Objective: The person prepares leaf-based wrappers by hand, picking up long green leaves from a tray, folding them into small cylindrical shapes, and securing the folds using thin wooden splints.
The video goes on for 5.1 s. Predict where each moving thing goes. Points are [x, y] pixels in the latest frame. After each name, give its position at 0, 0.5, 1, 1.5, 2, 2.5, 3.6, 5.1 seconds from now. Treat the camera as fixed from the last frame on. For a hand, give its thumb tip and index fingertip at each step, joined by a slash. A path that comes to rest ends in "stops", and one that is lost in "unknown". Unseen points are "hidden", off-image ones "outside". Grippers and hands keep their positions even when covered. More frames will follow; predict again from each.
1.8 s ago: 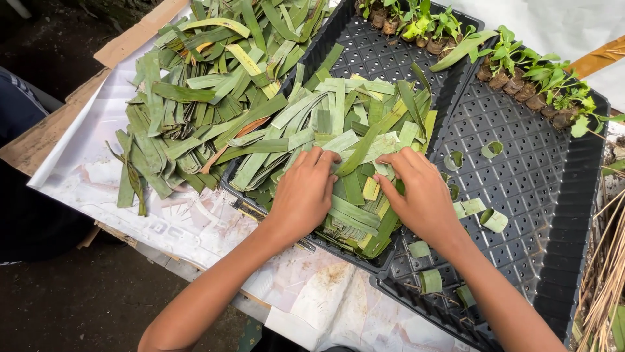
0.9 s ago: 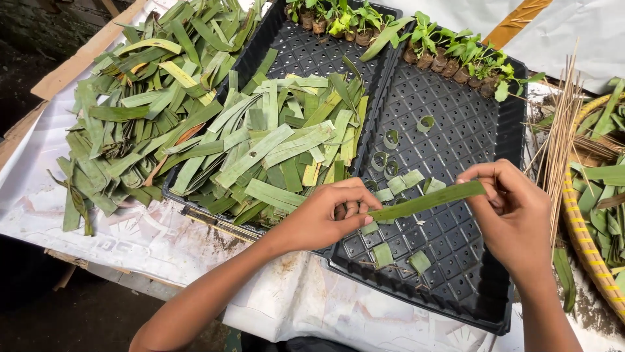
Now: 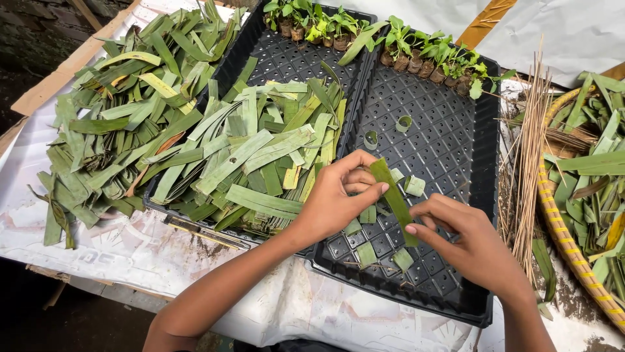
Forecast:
green leaf strip: [394, 200] [386, 222] [397, 207] [392, 201] [391, 192] [395, 188] [402, 182] [399, 182]
left hand: [387, 187]/[382, 177] [392, 200]/[400, 179] [395, 197]/[397, 199] [390, 195]/[398, 189] [386, 182]/[393, 172] [387, 181]/[394, 172] [396, 191]/[398, 182] [391, 194]/[392, 187]
right hand: [410, 228]/[409, 226] [407, 194]/[409, 184] [421, 196]/[409, 192] [411, 194]/[410, 180] [393, 201]/[389, 188] [394, 205]/[401, 203] [412, 186]/[409, 193] [402, 199]/[401, 218]

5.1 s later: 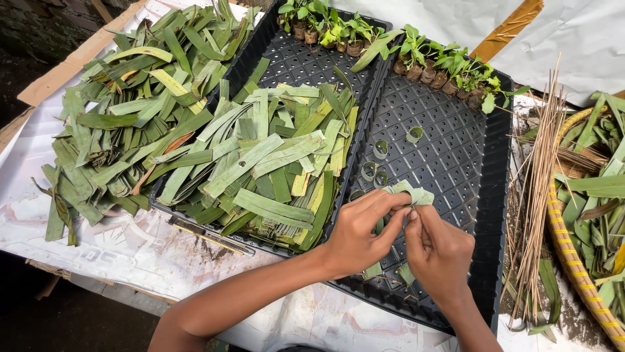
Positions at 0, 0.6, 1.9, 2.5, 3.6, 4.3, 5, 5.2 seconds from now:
green leaf strip: [414, 198] [412, 201] [405, 209] [406, 199] [406, 198] [399, 187] [398, 198] [392, 203]
thin wooden splint: [413, 208] [409, 212] [413, 219] [412, 209] [418, 205] [394, 212] [450, 181] [441, 194]
left hand: [406, 210]/[408, 203] [400, 210]/[408, 207] [399, 207]/[405, 202] [401, 206]/[406, 198] [402, 202]/[403, 202] [396, 193]/[395, 197] [390, 203]/[397, 186] [383, 201]/[398, 202]
right hand: [415, 214]/[413, 233] [412, 213]/[413, 238] [419, 220]/[421, 243] [417, 212]/[415, 229] [422, 206]/[420, 214] [399, 220]/[398, 231] [458, 195]/[446, 191] [446, 202]/[440, 191]

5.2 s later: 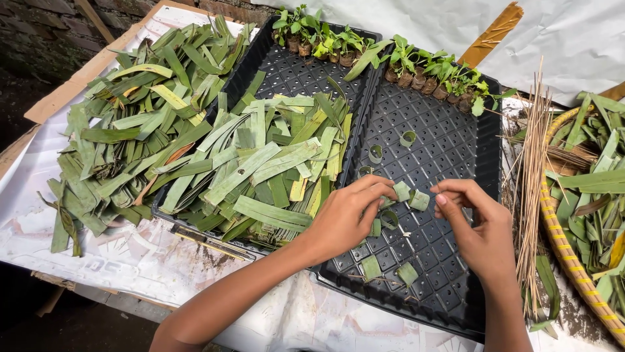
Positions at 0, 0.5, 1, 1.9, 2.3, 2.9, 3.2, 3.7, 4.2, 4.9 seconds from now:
green leaf strip: hidden hidden [310, 216] [308, 211] [409, 195] [452, 201] [442, 192] [446, 195] stops
thin wooden splint: [434, 192] [363, 221] [314, 205] hidden hidden hidden hidden hidden hidden hidden
left hand: [378, 201]/[393, 201] [356, 224]/[358, 224] [280, 209]/[289, 203] [296, 217]/[313, 202] [398, 201]/[395, 209] [443, 190]/[453, 183] [441, 189]/[444, 187] [447, 195]/[444, 200] [438, 189]/[436, 190] [430, 192]/[425, 198]
right hand: [439, 200]/[433, 190] [375, 225]/[364, 230] [325, 206]/[312, 209] [330, 218]/[325, 218] [456, 171]/[444, 164] [468, 192]/[461, 185] [466, 195]/[455, 187] [450, 207]/[446, 207] [459, 204]/[453, 205] [492, 205]/[483, 179]

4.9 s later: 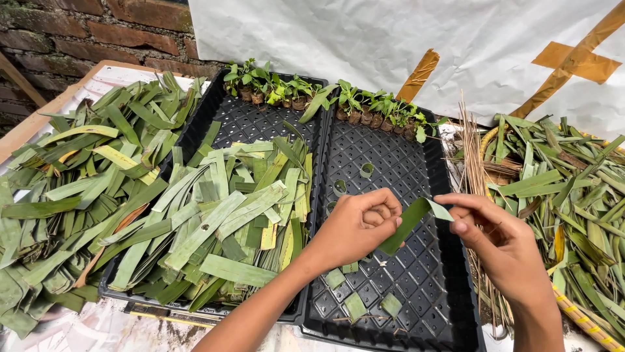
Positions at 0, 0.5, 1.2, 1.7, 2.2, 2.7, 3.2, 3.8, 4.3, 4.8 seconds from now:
green leaf strip: [414, 217] [372, 252] [369, 240] [368, 239] [367, 243] [381, 234] [384, 235] [365, 229] [370, 237] [372, 242]
left hand: [397, 220]/[394, 226] [362, 260]/[367, 251] [367, 242]/[363, 239] [363, 235]/[367, 228] [361, 239]/[364, 234] [365, 246]/[374, 244] [376, 255]/[377, 245] [361, 234]/[360, 233] [366, 246]/[365, 240] [367, 254]/[366, 246]
right hand: [454, 224]/[440, 201] [384, 256]/[377, 245] [374, 239]/[375, 228] [367, 252]/[366, 232] [366, 258]/[375, 253] [387, 244]/[388, 247] [386, 247]/[385, 250] [386, 245]/[383, 240] [378, 255]/[372, 255] [376, 255]/[373, 269]

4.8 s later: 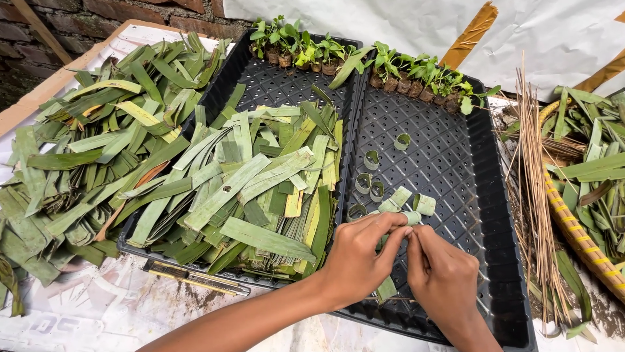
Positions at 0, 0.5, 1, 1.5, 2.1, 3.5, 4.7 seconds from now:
green leaf strip: [410, 219] [403, 218] [403, 223] [402, 225] [404, 223] [416, 221] [414, 204]
thin wooden splint: hidden [410, 230] [410, 235] hidden hidden [431, 231] hidden
left hand: [405, 231]/[405, 222] [397, 215]/[402, 216] [397, 219]/[401, 222] [395, 222]/[402, 219] [398, 229]/[401, 220] [410, 227]/[412, 226] [354, 232]/[389, 204]
right hand: [415, 234]/[410, 249] [417, 231]/[413, 242] [415, 234]/[411, 247] [410, 236]/[406, 247] [415, 232]/[414, 247] [443, 231]/[432, 234] [416, 221]/[405, 218]

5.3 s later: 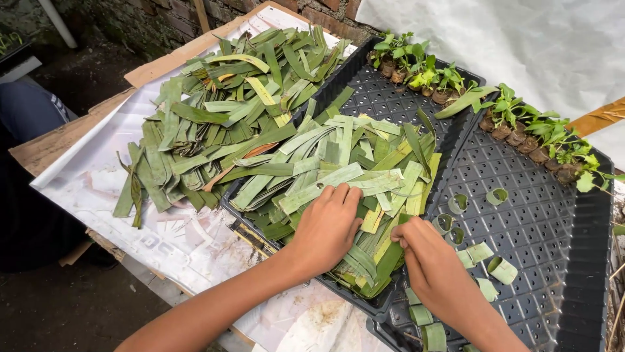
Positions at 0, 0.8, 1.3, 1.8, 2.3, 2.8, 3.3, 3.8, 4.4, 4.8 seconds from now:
green leaf strip: hidden hidden hidden hidden [354, 223] [404, 244] [483, 245] [467, 242] [454, 256] [463, 258]
wide pale green leaf strip: [359, 262] [359, 262] [359, 262] [359, 262] [359, 262] [370, 305] [379, 347] stops
left hand: [356, 220]/[356, 202] [352, 223]/[350, 213] [338, 209]/[339, 208] [324, 206]/[340, 200] [339, 212]/[348, 211] [393, 250]/[396, 245] [458, 257]/[467, 250] [462, 243]/[468, 238] [444, 239]/[463, 239] [458, 247]/[471, 236]
right hand: [408, 243]/[394, 248] [384, 245]/[383, 246] [357, 230]/[350, 209] [363, 229]/[357, 214] [377, 228]/[370, 226] [409, 252]/[416, 266] [535, 238]/[541, 233] [497, 252]/[481, 249] [467, 264]/[465, 259] [460, 276]/[464, 264]

